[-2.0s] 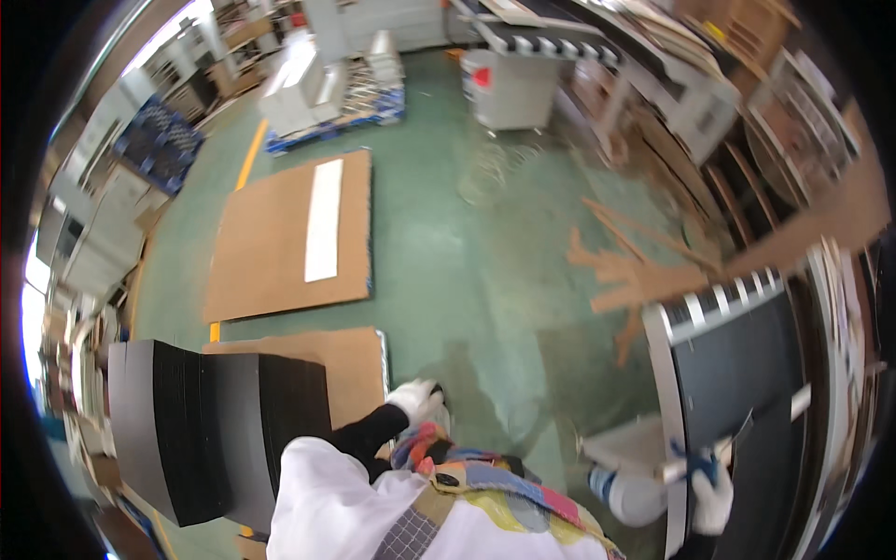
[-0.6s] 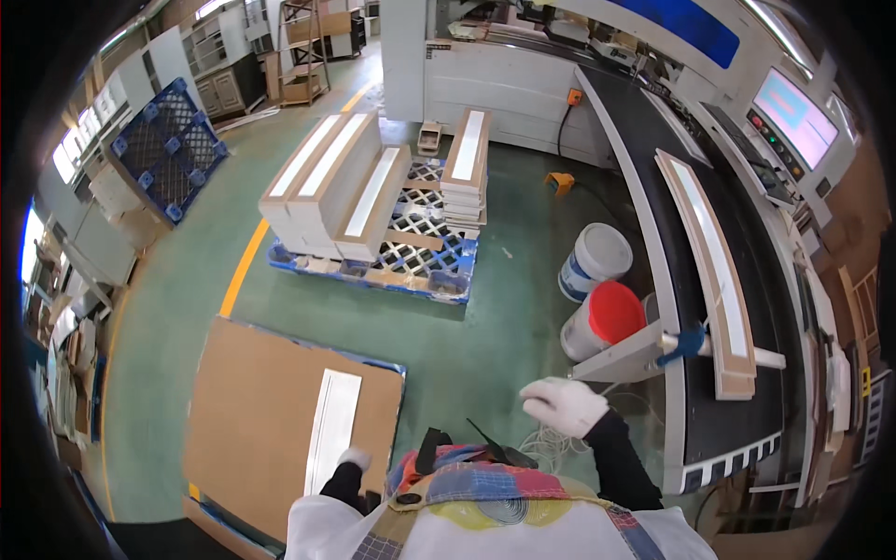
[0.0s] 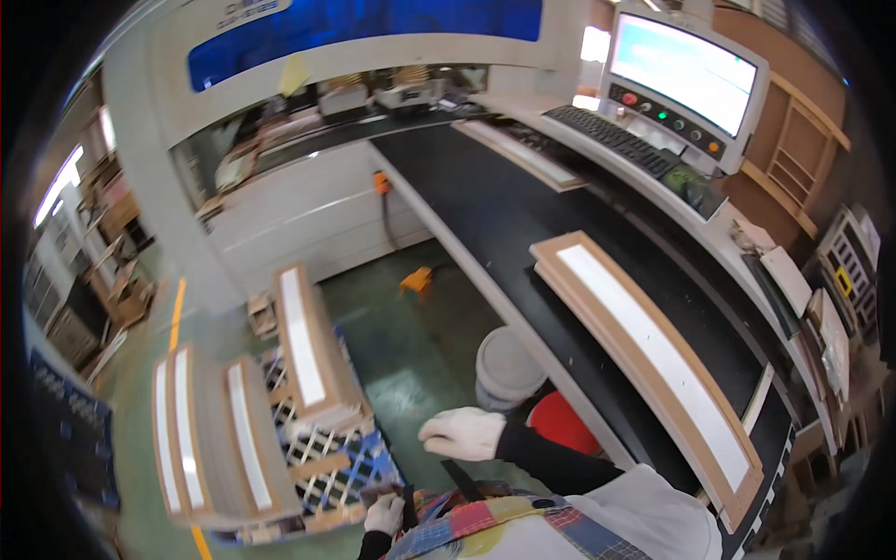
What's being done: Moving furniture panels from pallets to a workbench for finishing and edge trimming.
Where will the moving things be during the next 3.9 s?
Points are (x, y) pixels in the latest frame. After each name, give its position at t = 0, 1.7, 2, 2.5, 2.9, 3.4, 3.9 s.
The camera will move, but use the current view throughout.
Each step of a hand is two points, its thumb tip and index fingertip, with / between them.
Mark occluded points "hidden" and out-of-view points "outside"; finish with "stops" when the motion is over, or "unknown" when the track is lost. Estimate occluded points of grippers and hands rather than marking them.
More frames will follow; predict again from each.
wood-framed panel with white inset: (518, 154) (478, 195) (410, 138) (461, 128) (599, 269) (625, 303) hidden
wood-framed panel with white inset: (301, 339) (301, 339) (301, 339) (301, 339) (301, 339) (301, 339) (292, 314)
left hand: (399, 499)/(397, 496) (349, 220)/(361, 230) (327, 195)/(342, 205) (340, 186)/(346, 191) (493, 202)/(502, 206) (550, 242)/(548, 237) (308, 341)/(296, 345)
right hand: (432, 446)/(431, 440) (522, 196)/(526, 198) (434, 212)/(425, 225) (432, 199)/(434, 200) (579, 294)/(585, 293) (547, 309)/(535, 334) (388, 320)/(391, 325)

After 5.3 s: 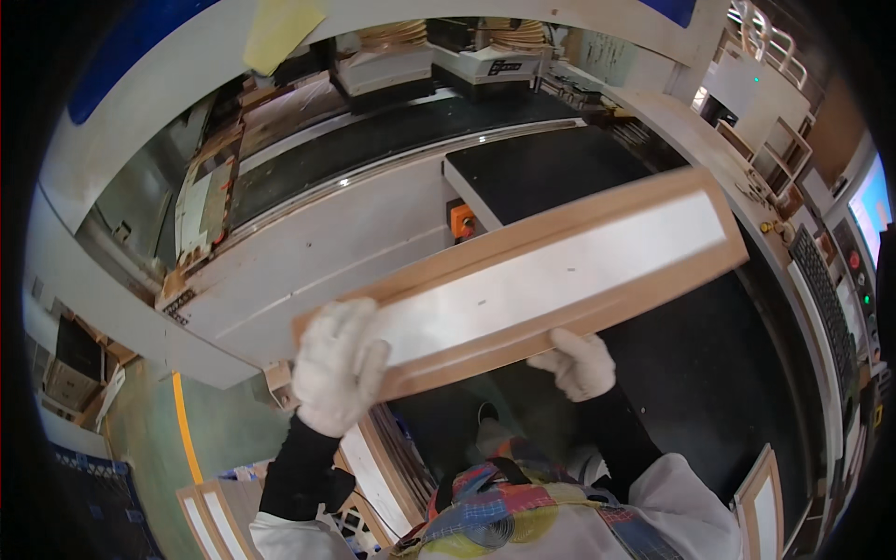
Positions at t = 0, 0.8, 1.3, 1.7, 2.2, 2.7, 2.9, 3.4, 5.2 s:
stack of wood-framed white panels: (760, 511) (760, 511) (760, 511) (760, 511) (760, 511) (760, 511) (760, 511) (760, 511) (761, 549)
wood-framed panel with white inset: (525, 283) (596, 174) (605, 161) (610, 155) (611, 155) (622, 162) (622, 163) (628, 164) (752, 258)
left hand: (378, 346)/(367, 309) (546, 191)/(550, 167) (574, 166)/(570, 149) (591, 159)/(584, 141) (591, 158)/(583, 140) (589, 159)/(582, 140) (591, 159)/(583, 140) (589, 173)/(584, 154) (747, 435)/(737, 423)
right hand: (555, 333)/(544, 320) (593, 194)/(585, 195) (629, 218)/(638, 207) (641, 203)/(649, 195) (641, 200)/(649, 193) stops

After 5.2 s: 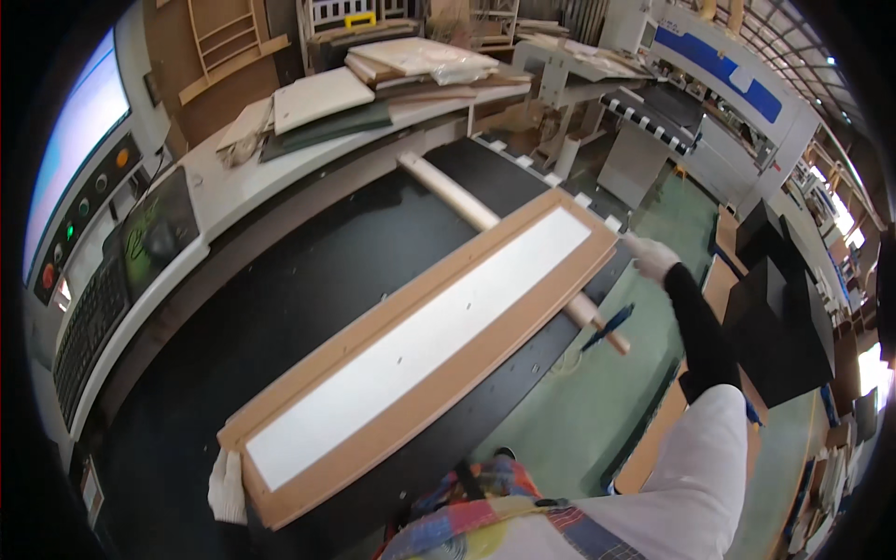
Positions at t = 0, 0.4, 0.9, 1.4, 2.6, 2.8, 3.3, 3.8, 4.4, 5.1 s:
stack of wood-framed white panels: (434, 343) (456, 319) (393, 367) (368, 414) outside outside outside outside outside outside
left hand: (228, 455)/(228, 448) (203, 438)/(229, 452) (185, 465)/(198, 455) (230, 531)/(207, 481) outside outside outside (670, 553)/(653, 556) outside outside
right hand: (627, 245)/(624, 244) (554, 216)/(556, 232) (598, 182)/(586, 180) (537, 148)/(524, 152) (317, 276)/(316, 288) (300, 376)/(302, 380) outside outside outside outside

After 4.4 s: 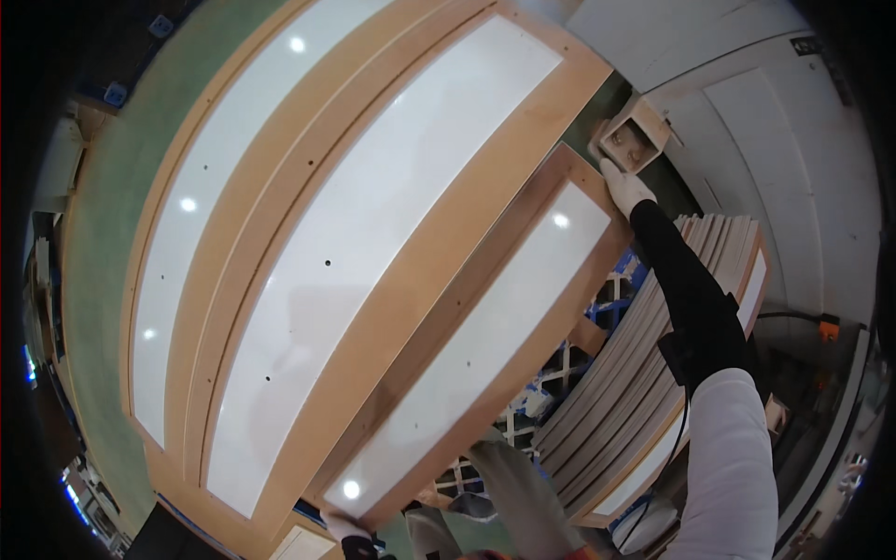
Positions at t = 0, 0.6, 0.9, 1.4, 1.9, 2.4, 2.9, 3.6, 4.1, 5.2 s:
stack of wood-framed white panels: (469, 350) (468, 334) (481, 322) (476, 314) (448, 329) (448, 329) (448, 329) (448, 329) hidden hidden
wood-framed panel with white inset: (825, 499) (825, 499) (825, 499) (825, 499) (825, 499) (825, 499) (825, 499) (825, 499) (825, 499) (745, 546)
wood-framed panel with white inset: (752, 291) (752, 291) (752, 291) (752, 291) (752, 291) (752, 291) (684, 396) (708, 545) (791, 410) (825, 341)
left hand: (319, 505)/(334, 490) (342, 497)/(357, 480) (358, 500)/(328, 500) (304, 481)/(319, 476) (306, 472)/(312, 479) (454, 527)/(443, 510) outside/(506, 558) (733, 524)/(718, 517) unknown
right hand: (603, 164)/(606, 173) (590, 214)/(575, 214) (590, 189)/(604, 193) (566, 162)/(585, 176) (568, 196)/(598, 186) outside/(624, 554) (633, 442)/(651, 421) outside (838, 473)/(843, 459) outside

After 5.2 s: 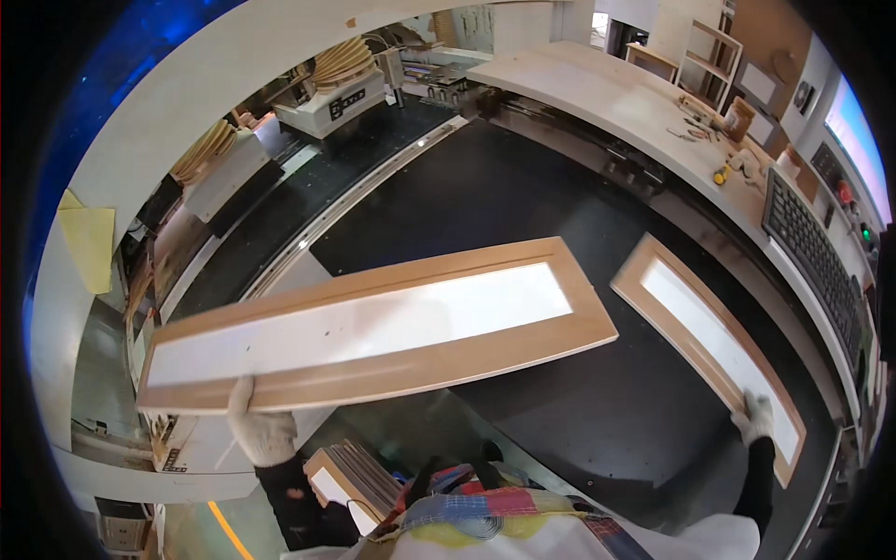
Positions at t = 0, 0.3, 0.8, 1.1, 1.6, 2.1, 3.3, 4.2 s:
wood-framed panel with white inset: (717, 343) (756, 406) (760, 399) stops
wood-framed panel with white inset: (371, 325) (458, 256) (493, 239) (478, 204) (500, 146) (513, 141) (517, 145) (541, 154)
left hand: (244, 380)/(244, 365) (366, 260)/(373, 253) (429, 244)/(412, 239) (460, 244)/(450, 216) (478, 171)/(474, 155) (494, 165)/(488, 147) (490, 163)/(484, 145) (452, 184)/(447, 165)
right hand: (734, 406)/(746, 393) (769, 462)/(769, 462) (681, 381)/(690, 354) (604, 338)/(612, 308) (599, 247)/(606, 228) (613, 232)/(619, 216) (606, 229)/(612, 212) (639, 277)/(655, 262)

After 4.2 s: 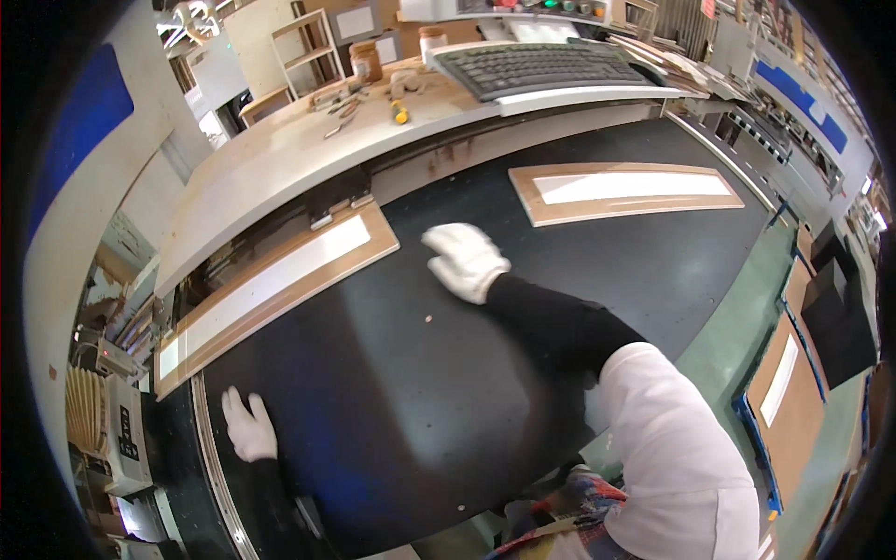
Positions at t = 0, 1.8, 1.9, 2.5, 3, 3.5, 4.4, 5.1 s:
wood-framed panel with white inset: (630, 188) (691, 203) (673, 191) (719, 168) hidden hidden hidden hidden
left hand: (251, 398)/(230, 389) (689, 260)/(685, 265) (673, 256)/(668, 261) (766, 302)/(759, 302) (789, 268)/(784, 269) (794, 234)/(789, 234) (795, 172)/(793, 169) (784, 153)/(786, 159)
right hand: (439, 263)/(433, 238) (703, 217)/(695, 219) (712, 234)/(708, 249) (769, 280)/(764, 285) (789, 399)/(788, 405) (811, 276)/(809, 279) (819, 252)/(819, 253) (783, 140)/(782, 137)

